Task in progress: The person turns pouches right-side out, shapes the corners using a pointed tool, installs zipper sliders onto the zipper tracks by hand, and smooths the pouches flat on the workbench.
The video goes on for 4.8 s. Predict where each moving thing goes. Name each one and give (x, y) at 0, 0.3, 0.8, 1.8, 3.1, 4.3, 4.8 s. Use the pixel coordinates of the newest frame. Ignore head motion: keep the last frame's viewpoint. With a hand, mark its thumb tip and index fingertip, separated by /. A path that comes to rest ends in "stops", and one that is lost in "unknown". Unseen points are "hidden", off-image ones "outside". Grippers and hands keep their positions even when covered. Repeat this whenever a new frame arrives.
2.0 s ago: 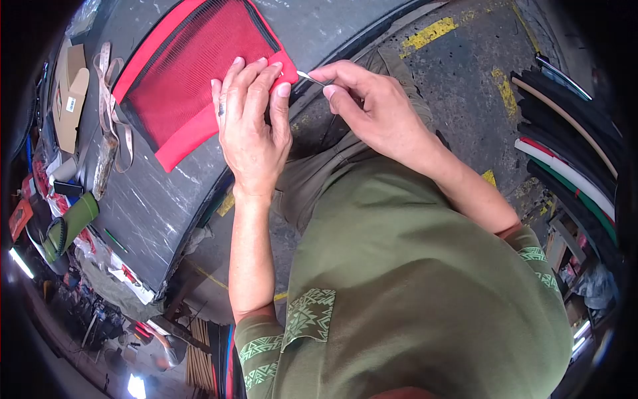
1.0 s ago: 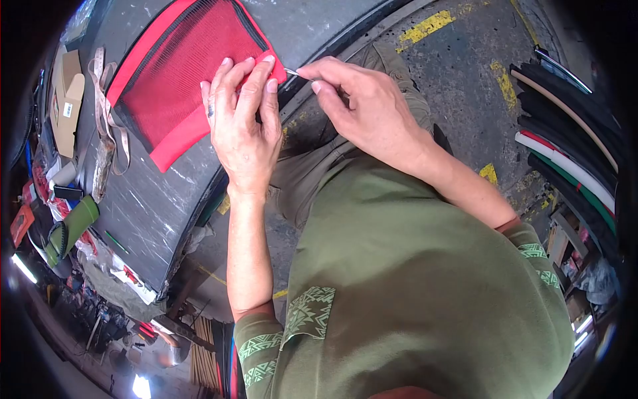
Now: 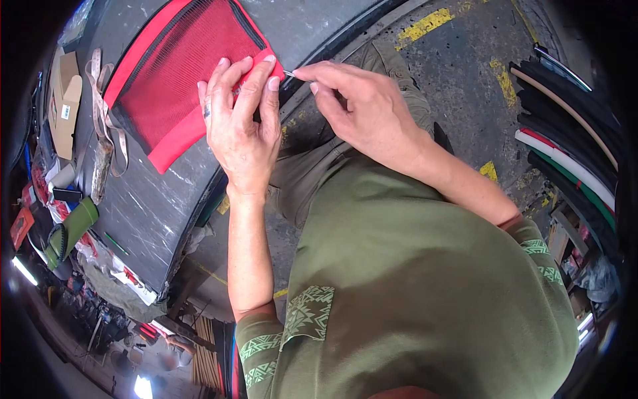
red mesh zipper pouch: (184, 77) (186, 75) (187, 76) (185, 77) (183, 76) (119, 348) (177, 307)
right hand: (322, 88)/(302, 69) (325, 88)/(306, 72) (326, 91)/(307, 78) (313, 78)/(308, 68) (327, 86)/(310, 70) unknown

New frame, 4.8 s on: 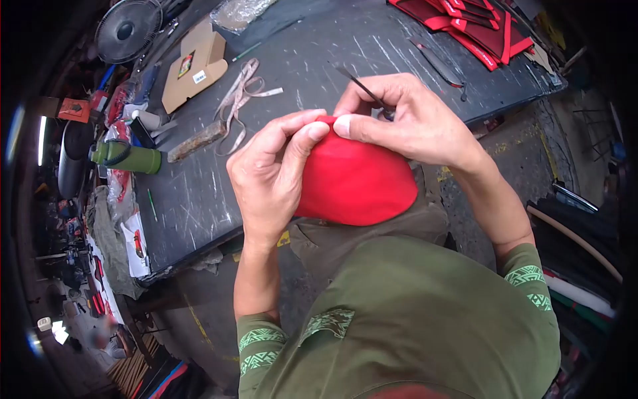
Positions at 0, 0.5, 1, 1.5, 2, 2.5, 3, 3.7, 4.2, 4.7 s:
red mesh zipper pouch: (354, 177) (355, 202) (355, 167) (382, 176) (391, 181) (385, 188) (387, 189) (374, 202) (368, 212) (369, 212)
blue-handled screwdriver: (371, 94) (391, 109) hidden hidden hidden hidden hidden hidden hidden hidden
left hand: (317, 124)/(313, 109) (343, 148)/(340, 141) (307, 124)/(311, 113) (330, 129)/(335, 117) (331, 144)/(332, 130) (339, 153)/(333, 135) (334, 157)/(329, 147) (326, 169)/(325, 155) (323, 186)/(321, 169) (328, 186)/(329, 169)
right hand: (342, 131)/(342, 127) (352, 137)/(350, 127) (431, 174)/(435, 179) (398, 189)/(396, 156) (379, 176)/(362, 155) (359, 196)/(344, 165) (353, 203)/(345, 172) (343, 209)/(333, 187) (329, 223)/(318, 197) (327, 220)/(314, 192)

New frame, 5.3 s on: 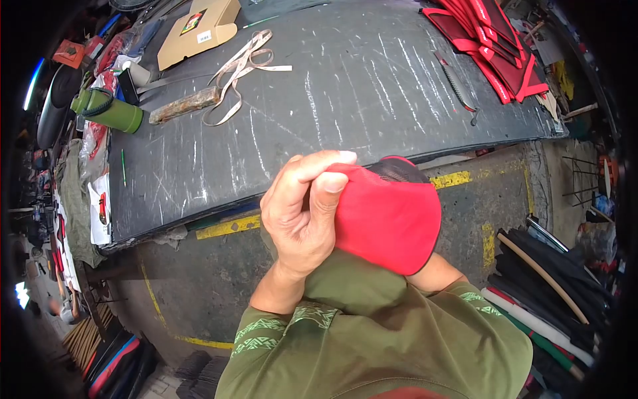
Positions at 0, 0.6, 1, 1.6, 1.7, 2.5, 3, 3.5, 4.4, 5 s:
red mesh zipper pouch: (386, 214) (382, 220) (389, 223) (380, 219) (379, 221) (375, 222) (377, 226) (372, 229) (297, 125) (314, 118)
left hand: (345, 173)/(340, 153) (339, 183)/(341, 168) (357, 184)/(357, 168) (339, 183)/(344, 169) (342, 184)/(343, 169) (327, 188)/(329, 169) (325, 175)/(320, 158) (309, 198)/(309, 175) (208, 27)/(216, 27) (364, 139)/(361, 120)
right hand: (337, 219)/(326, 183) (334, 229)/(327, 195) (344, 231)/(337, 200) (341, 224)/(334, 196) (337, 226)/(328, 200) (327, 233)/(318, 213) (326, 228)/(329, 207) (325, 232)/(328, 211) (379, 173)/(379, 174) (410, 149)/(411, 148)

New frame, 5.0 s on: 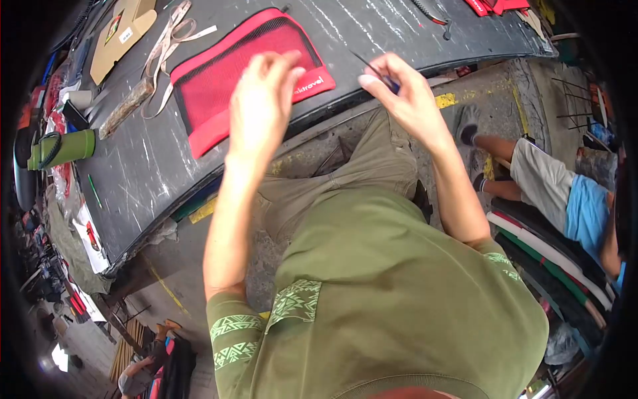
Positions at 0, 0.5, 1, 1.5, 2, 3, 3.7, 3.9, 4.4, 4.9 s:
red mesh zipper pouch: (239, 72) (249, 77) (243, 83) (239, 86) (236, 86) (250, 72) (345, 30) (379, 26) (434, 32) (402, 60)
blue-handled screwdriver: (380, 75) (324, 54) (326, 48) (325, 47) (260, 139) hidden hidden hidden hidden hidden
left hand: (306, 76)/(297, 56) (308, 77)/(289, 42) (305, 76)/(288, 42) (254, 108)/(228, 85) (255, 110)/(230, 85) (281, 15)/(276, 23) outside outside outside (338, 53)/(411, 34)
right hand: (367, 75)/(370, 73) (326, 74)/(339, 50) (324, 78)/(337, 51) (323, 77)/(341, 53) (272, 136)/(246, 119) (327, 110)/(320, 89) (389, 17)/(401, 6) (437, 15)/outside (459, 23)/(492, 19) (468, 37)/(483, 12)

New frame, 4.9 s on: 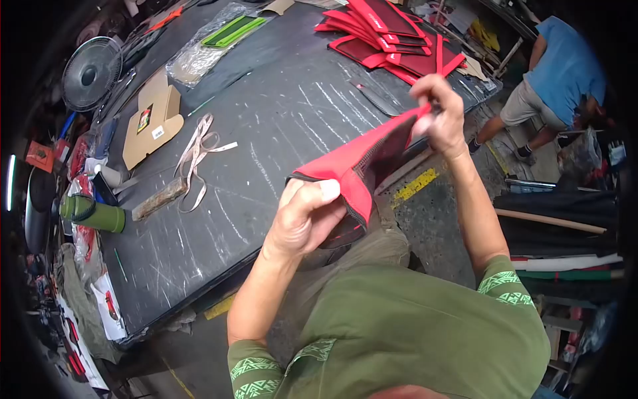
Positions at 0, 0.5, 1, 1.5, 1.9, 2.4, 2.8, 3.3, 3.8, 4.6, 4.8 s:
red mesh zipper pouch: (359, 170) (357, 180) (343, 172) (337, 148) (345, 226) (404, 280) (395, 251) (389, 253) (390, 255) (386, 247) (387, 248)
blue-handled screwdriver: hidden hidden hidden hidden hidden hidden hidden (375, 227) (370, 219) (363, 214) (363, 215)
left hand: (328, 177)/(358, 158) (355, 227)/(369, 198) (315, 233)/(349, 204) (274, 198)/(295, 190) (282, 233)/(301, 223) (367, 258)/(371, 251) (374, 234)/(367, 226) (377, 240)/(376, 235) (365, 237)/(367, 234) (355, 230)/(367, 218) (356, 237)/(364, 222)
right hand: (394, 140)/(405, 113) (375, 118)/(368, 136) (366, 100)/(372, 121) (363, 93)/(370, 106) (387, 159)/(396, 135) (366, 286)/(369, 252) (359, 234)/(387, 222) (365, 217)/(392, 222) (357, 208)/(383, 216) (346, 207)/(375, 211) (344, 210)/(375, 211)

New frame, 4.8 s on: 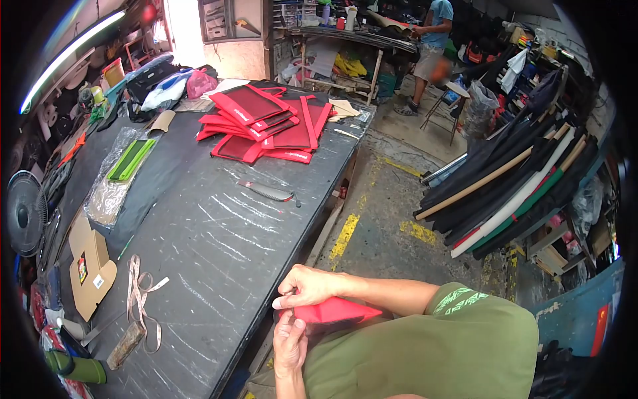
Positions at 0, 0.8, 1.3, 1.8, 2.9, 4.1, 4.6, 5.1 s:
red mesh zipper pouch: (331, 315) (303, 324) (300, 329) (295, 330) (309, 310) (294, 246) (289, 255) (287, 267)
blue-handled screwdriver: (294, 301) hidden hidden (232, 250) (232, 250) (297, 268) (298, 254) (294, 255)
left hand: (299, 321)/(301, 304) (271, 325)/(273, 319) (270, 332)/(271, 321) (288, 332)/(291, 326) (288, 320)/(279, 315) (268, 233)/(260, 213) (269, 246)/(258, 221) (260, 256)/(252, 236)
right hand: (275, 305)/(302, 293) (240, 286)/(232, 269) (234, 248)/(226, 245) (281, 311)/(242, 292) (242, 214)/(237, 206) (311, 279)/(294, 263) (302, 254)/(293, 221) (296, 258)/(278, 228)

